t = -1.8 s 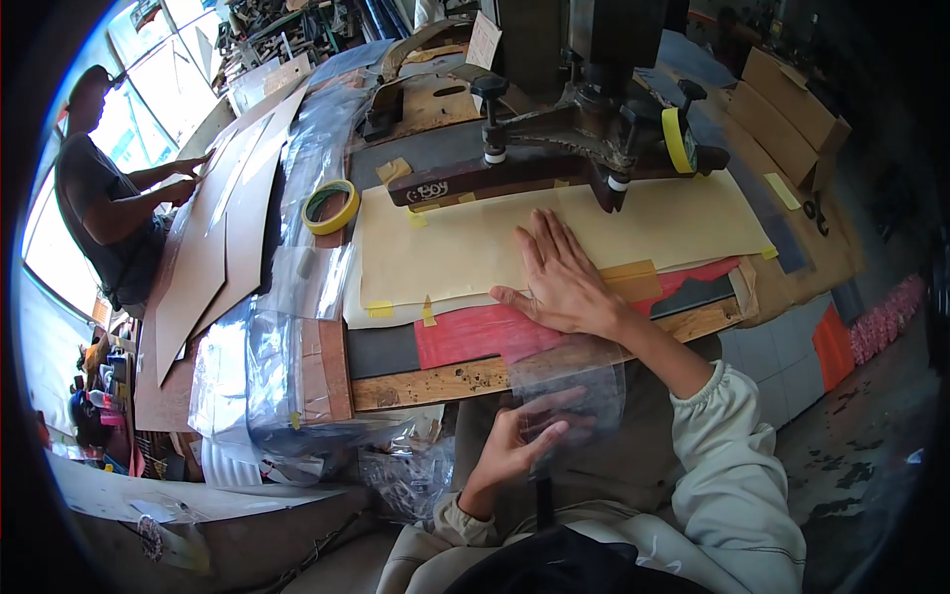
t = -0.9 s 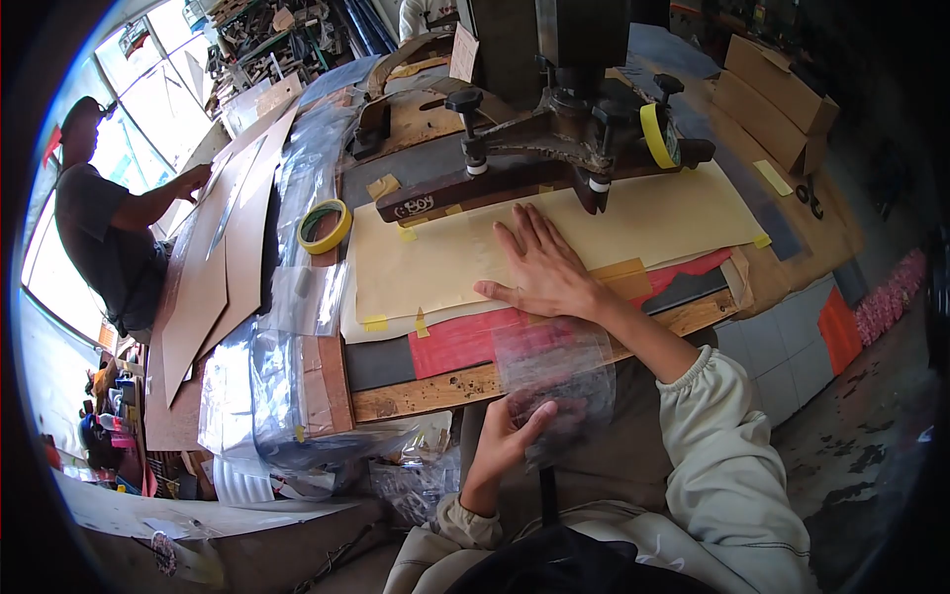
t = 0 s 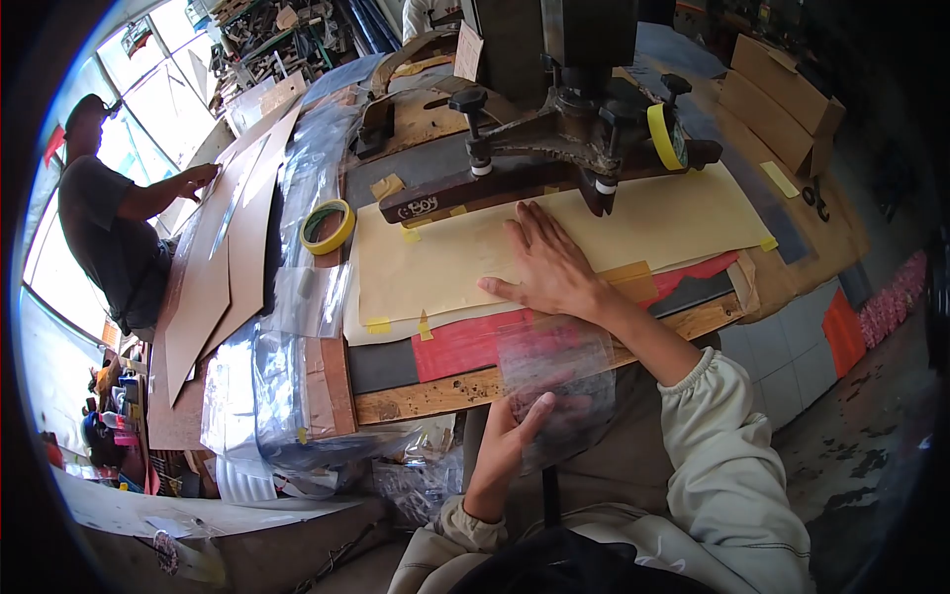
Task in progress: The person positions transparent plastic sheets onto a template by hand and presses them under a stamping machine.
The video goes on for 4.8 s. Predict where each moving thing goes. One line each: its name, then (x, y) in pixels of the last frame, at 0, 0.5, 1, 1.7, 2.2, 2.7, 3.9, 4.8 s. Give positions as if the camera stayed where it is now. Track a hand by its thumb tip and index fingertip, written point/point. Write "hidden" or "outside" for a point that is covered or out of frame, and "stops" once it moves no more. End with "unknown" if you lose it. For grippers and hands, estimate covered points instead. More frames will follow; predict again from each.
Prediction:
stack of clear plastic sheets: (557, 388) (561, 384) (561, 377) (561, 376) (553, 365) stops
left hand: (551, 395)/(567, 375) (558, 392)/(569, 376) (557, 394)/(571, 376) (559, 395)/(571, 378) (563, 407)/(564, 390) (564, 409)/(564, 393) (564, 404)/(564, 387) (560, 395)/(568, 384)
right hand: (487, 282)/(514, 216) (490, 288)/(517, 226) (490, 288)/(518, 223) (507, 281)/(521, 230) (543, 325)/(543, 307) (542, 322)/(542, 308) (542, 324)/(543, 305) (551, 321)/(546, 308)

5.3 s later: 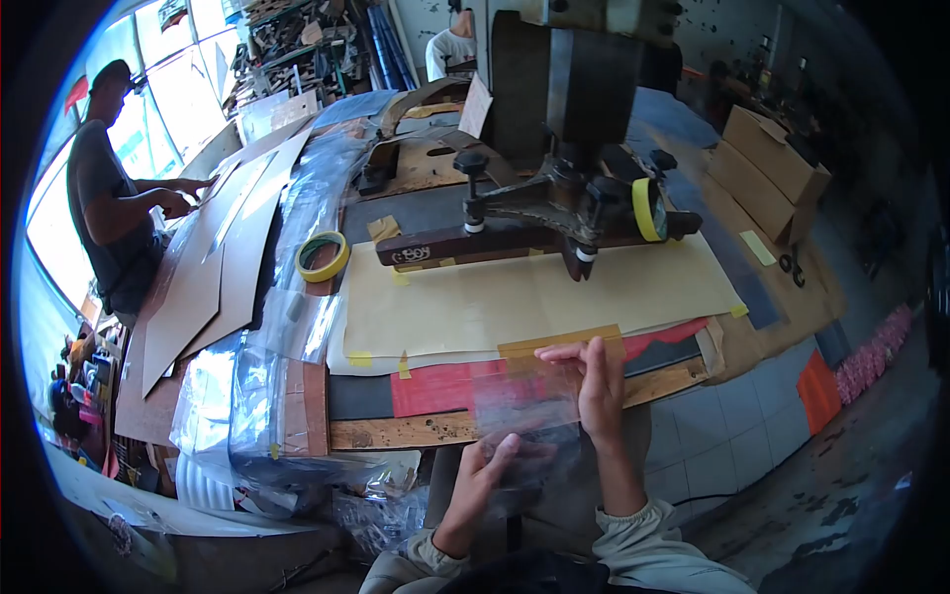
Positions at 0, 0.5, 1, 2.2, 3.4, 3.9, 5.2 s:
stack of clear plastic sheets: (527, 423) (539, 468) (544, 480) (541, 472) (522, 412) (521, 407) (520, 396)
clear plastic sheet: hidden (531, 387) (508, 324) (512, 361) (511, 317) (505, 308) (499, 303)
left hand: (512, 437)/(535, 427) (532, 487)/(553, 469) (534, 512)/(553, 496) (530, 488)/(550, 474) (504, 436)/(529, 423) (504, 433)/(528, 417) (502, 426)/(515, 401)
right hand: (601, 339)/(550, 356) (594, 334)/(553, 359) (505, 315)/(498, 294) (517, 376)/(513, 338) (505, 321)/(508, 294) (505, 314)/(508, 288) (506, 304)/(507, 275)

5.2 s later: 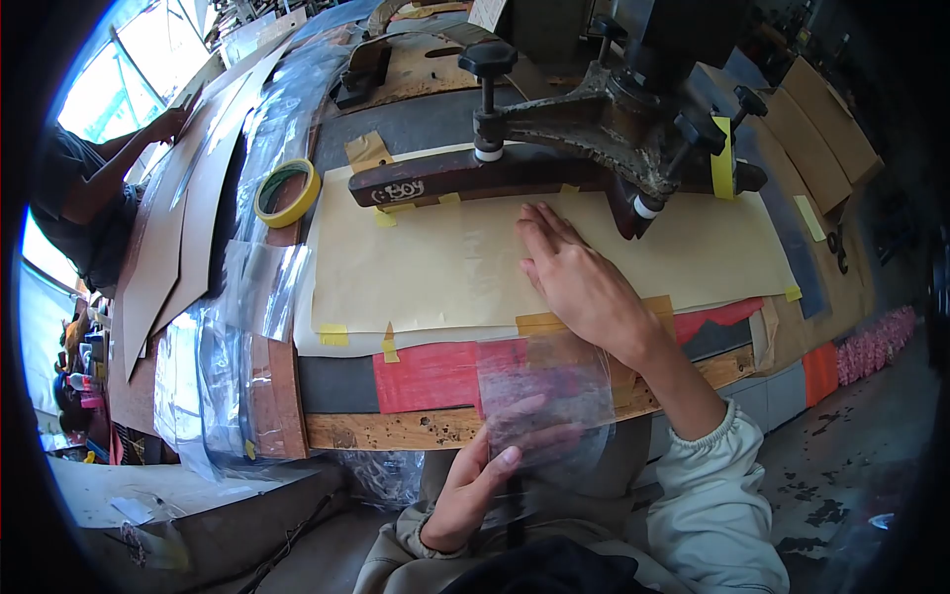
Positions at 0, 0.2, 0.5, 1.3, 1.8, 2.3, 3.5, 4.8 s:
right hand: (529, 261)/(532, 220) (531, 259)/(535, 217) (538, 256)/(537, 213) (541, 252)/(539, 210) (538, 254)/(539, 214) (538, 254)/(537, 218) (595, 360)/(598, 339) (590, 360)/(593, 342)

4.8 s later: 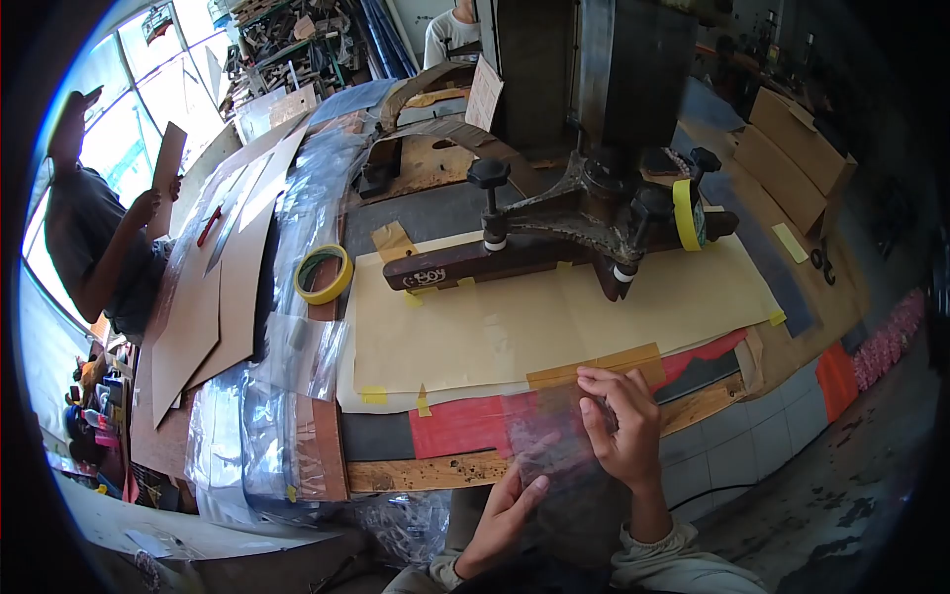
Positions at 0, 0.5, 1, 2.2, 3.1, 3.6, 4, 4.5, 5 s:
left hand: (547, 480)/(551, 441) (546, 480)/(549, 442) (548, 480)/(553, 441) (550, 480)/(555, 441) (545, 481)/(561, 452) (556, 471)/(561, 457) stops

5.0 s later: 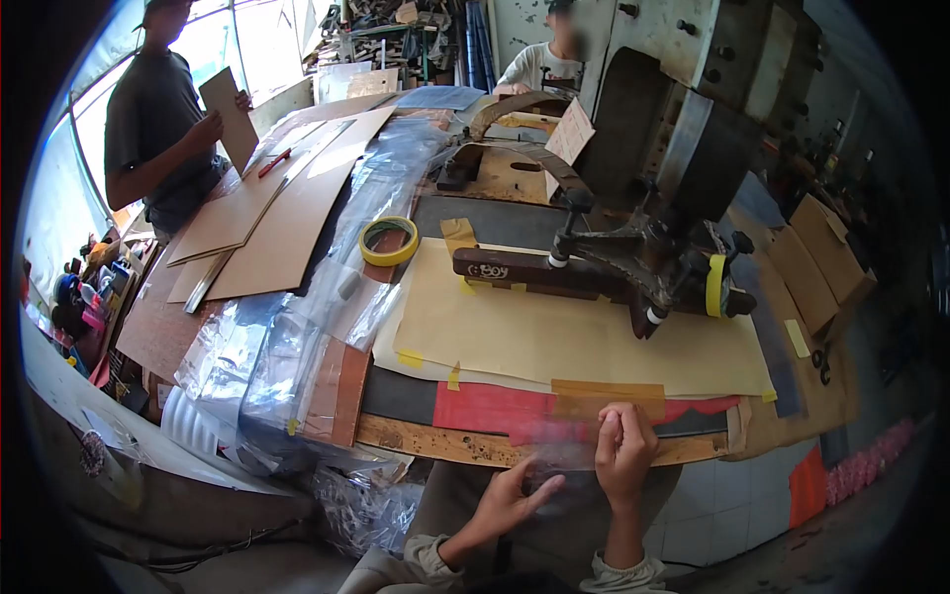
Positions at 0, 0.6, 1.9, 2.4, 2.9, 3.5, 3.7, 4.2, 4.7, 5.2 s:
stack of clear plastic sheets: (561, 460) (560, 551) (503, 498) (499, 504) (502, 502) (505, 500) (505, 500) (505, 501) hidden hidden
left hand: (560, 481)/(554, 461) (558, 592)/(551, 575) unknown
right hand: (610, 417)/(608, 420) (567, 525)/(548, 531) (539, 494)/(537, 487) (517, 528)/(521, 514) (467, 547)/(460, 520) (512, 239)/(503, 245) (524, 245)/(517, 254) (524, 251)/(521, 258) (531, 256)/(526, 257) (512, 214)/(510, 210)

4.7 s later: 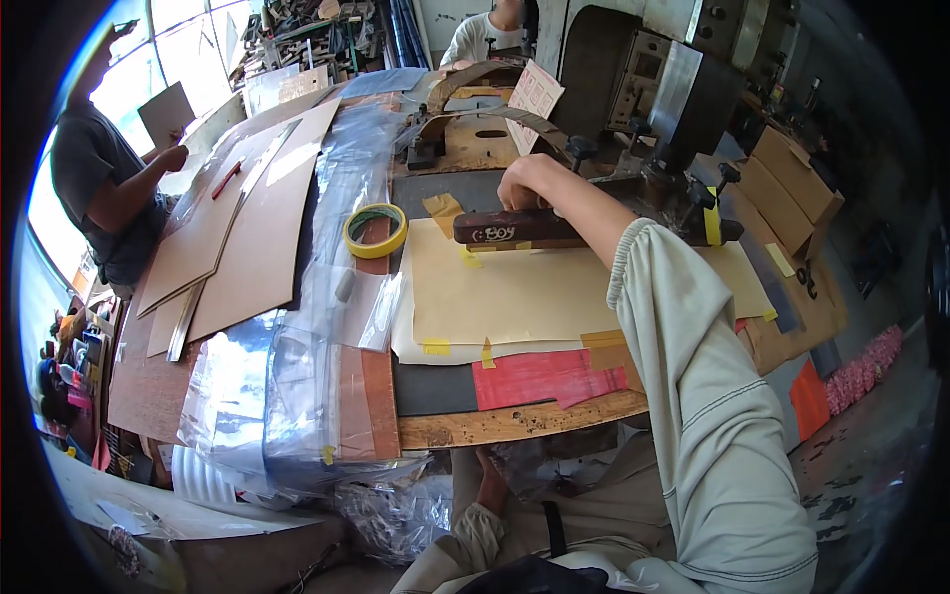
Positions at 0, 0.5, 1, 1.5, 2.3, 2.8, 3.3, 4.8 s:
stack of clear plastic sheets: hidden hidden hidden (650, 477) (641, 409) (633, 513) (622, 465) (611, 477)
left hand: (495, 440)/(510, 433) (498, 441)/(511, 433) (550, 464)/(561, 456) (630, 513)/(669, 485) (633, 491)/(650, 465) (621, 496)/(634, 492) (612, 446)/(613, 458) (602, 457)/(580, 469)
right hand: (528, 218)/(521, 220) (505, 178)/(501, 175) (594, 532)/(578, 503) (696, 472)/(689, 433) (665, 415)/(674, 360) (621, 502)/(600, 499) (642, 462)/(650, 428) (609, 341)/(607, 309)

